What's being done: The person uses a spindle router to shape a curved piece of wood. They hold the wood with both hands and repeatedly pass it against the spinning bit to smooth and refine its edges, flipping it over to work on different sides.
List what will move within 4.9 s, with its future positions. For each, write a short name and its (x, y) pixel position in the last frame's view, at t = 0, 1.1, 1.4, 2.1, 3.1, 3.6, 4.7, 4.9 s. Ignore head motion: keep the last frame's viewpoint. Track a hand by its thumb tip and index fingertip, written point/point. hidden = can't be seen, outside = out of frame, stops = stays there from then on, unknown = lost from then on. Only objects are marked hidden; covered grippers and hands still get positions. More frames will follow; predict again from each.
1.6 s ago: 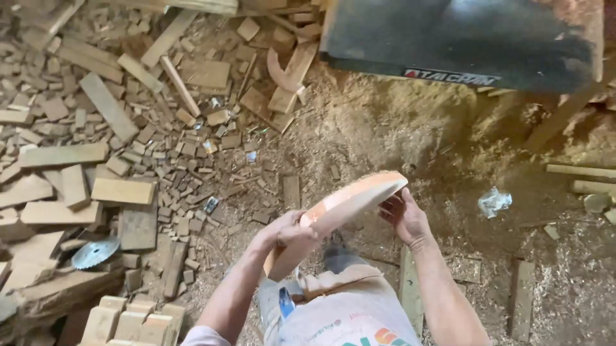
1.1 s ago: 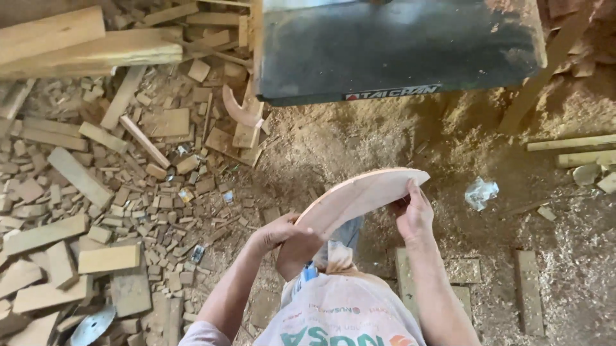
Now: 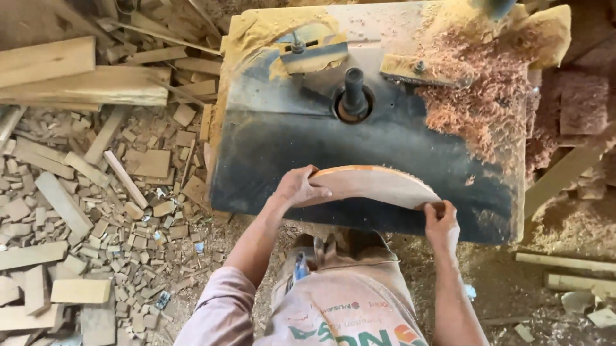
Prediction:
curved wooden piece: (371, 184) (361, 123) (358, 117) (355, 116) (333, 116) (321, 117) (296, 125) (294, 137)
left hand: (328, 193)/(319, 173) (322, 145)/(305, 117) (319, 139)/(302, 112) (314, 141)/(297, 113) (297, 149)/(277, 123) (291, 151)/(266, 128) (276, 164)/(245, 150) (275, 173)/(242, 162)
right hand: (428, 205)/(445, 202) (386, 142)/(389, 133) (381, 135)/(384, 127) (377, 132)/(378, 122) (358, 124)/(357, 118) (348, 120)/(347, 118) (318, 125)/(317, 122) (319, 145)/(318, 133)

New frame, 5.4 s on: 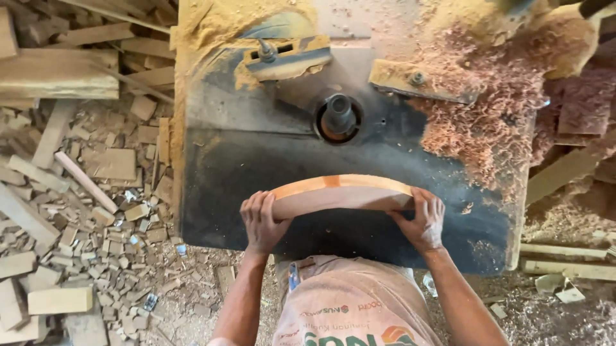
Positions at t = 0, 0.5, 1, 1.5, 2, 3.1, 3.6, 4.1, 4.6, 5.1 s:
curved wooden piece: (339, 192) (367, 178) (350, 153) (344, 149) (337, 148) (304, 149) (291, 153) (271, 162) (271, 221) (275, 214)
left hand: (292, 208)/(272, 194) (318, 200)/(298, 166) (302, 178)/(281, 146) (296, 176)/(274, 144) (289, 178)/(265, 147) (271, 192)/(237, 168) (263, 198)/(227, 180) (253, 212)/(217, 200) (251, 250)/(219, 238) (245, 242)/(232, 231)
right hand: (388, 212)/(412, 189) (400, 205)/(405, 195) (384, 178)/(386, 167) (376, 171)/(378, 161) (366, 165)/(367, 157) (338, 156)/(335, 153) (324, 156)/(321, 152) (302, 161)/(300, 157) (317, 221)/(320, 188) (322, 240)/(328, 224)

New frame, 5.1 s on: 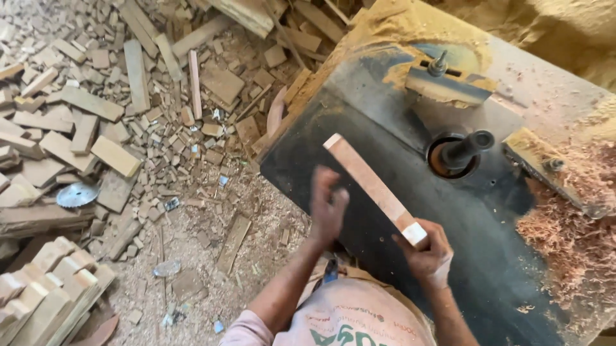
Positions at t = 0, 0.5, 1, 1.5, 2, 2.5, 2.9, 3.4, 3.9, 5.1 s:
curved wooden piece: (373, 188) (351, 226) (452, 237) (433, 270) (417, 262) (406, 257) (404, 210) (418, 204) (436, 179) (427, 164)
left hand: (342, 192)/(339, 177) (324, 210)/(358, 208) (436, 287)/(432, 224) (371, 269)/(408, 251) (367, 262)/(395, 237) (346, 239)/(380, 224) (361, 191)/(371, 179) (366, 197)/(378, 160) (379, 177)/(389, 141) (371, 167)/(374, 132)
right hand: (398, 235)/(415, 224) (368, 276)/(395, 235) (375, 285)/(402, 249) (396, 273)/(388, 274) (420, 309)/(418, 311) (434, 286)/(482, 288) (425, 243)/(461, 246) (426, 241)/(441, 240) (452, 216)/(463, 211) (448, 195)/(458, 189)

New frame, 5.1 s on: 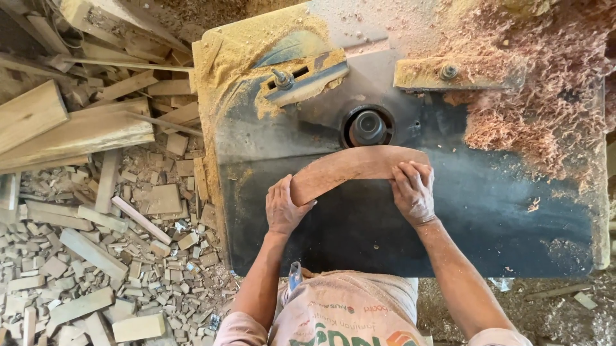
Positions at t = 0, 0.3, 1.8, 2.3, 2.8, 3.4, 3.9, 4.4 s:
curved wooden piece: (352, 164) (345, 165) (315, 174) (311, 215) (382, 232) (538, 240) (545, 233) (497, 232)
left hand: (314, 203)/(289, 175) (312, 205)/(285, 179) (293, 222)/(264, 200) (280, 251)/(257, 224) (334, 253)/(321, 226) (548, 260)/(506, 232) (559, 238)/(528, 219) (515, 230)/(484, 212)
right hand: (392, 177)/(394, 169) (387, 176)/(388, 168) (355, 177)/(353, 169) (363, 233)/(359, 211) (433, 265)/(466, 250) (542, 339)/outside outside outside

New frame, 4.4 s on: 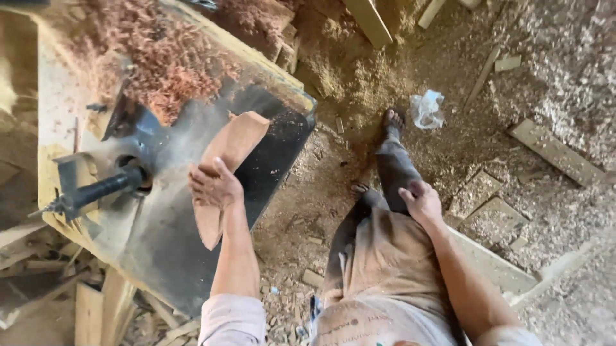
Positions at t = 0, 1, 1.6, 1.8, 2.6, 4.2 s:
left hand: (216, 157)/(191, 166) (267, 139)/(243, 155) (265, 136)/(241, 152) (263, 138)/(235, 151) (272, 128)/(240, 148) (261, 138)/(241, 156)
right hand: (401, 190)/(410, 184) (552, 174)/(573, 147) (539, 164)/(560, 139) (540, 158)/(560, 133) (550, 133)/(568, 107) outside

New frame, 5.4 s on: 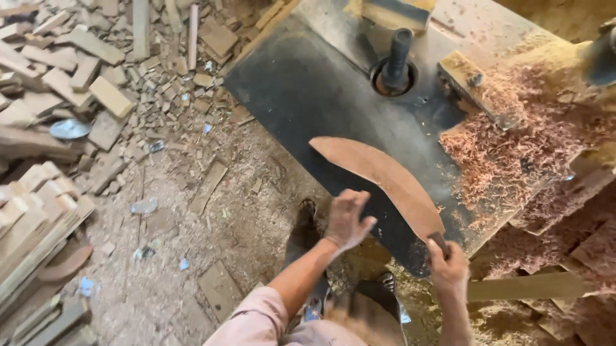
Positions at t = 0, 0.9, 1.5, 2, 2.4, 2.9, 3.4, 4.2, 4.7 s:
small dark piece of sandpaper: (438, 242) hidden hidden hidden hidden (304, 134) hidden hidden hidden
left hand: (372, 215)/(365, 193) (312, 146)/(305, 125) (312, 145)/(306, 126) (309, 143)/(304, 127) (309, 143)/(298, 122) (311, 141)/(296, 118) (312, 144)/(297, 121) (317, 149)/(302, 122) (319, 137)/(308, 115)
right hand: (432, 243)/(432, 250) (364, 154)/(371, 144) (320, 143)/(320, 131) (310, 132)/(307, 124) (307, 133)/(310, 126) (308, 138)/(308, 127) (306, 134)/(302, 127) (322, 141)/(325, 129) (490, 189)/(495, 189)

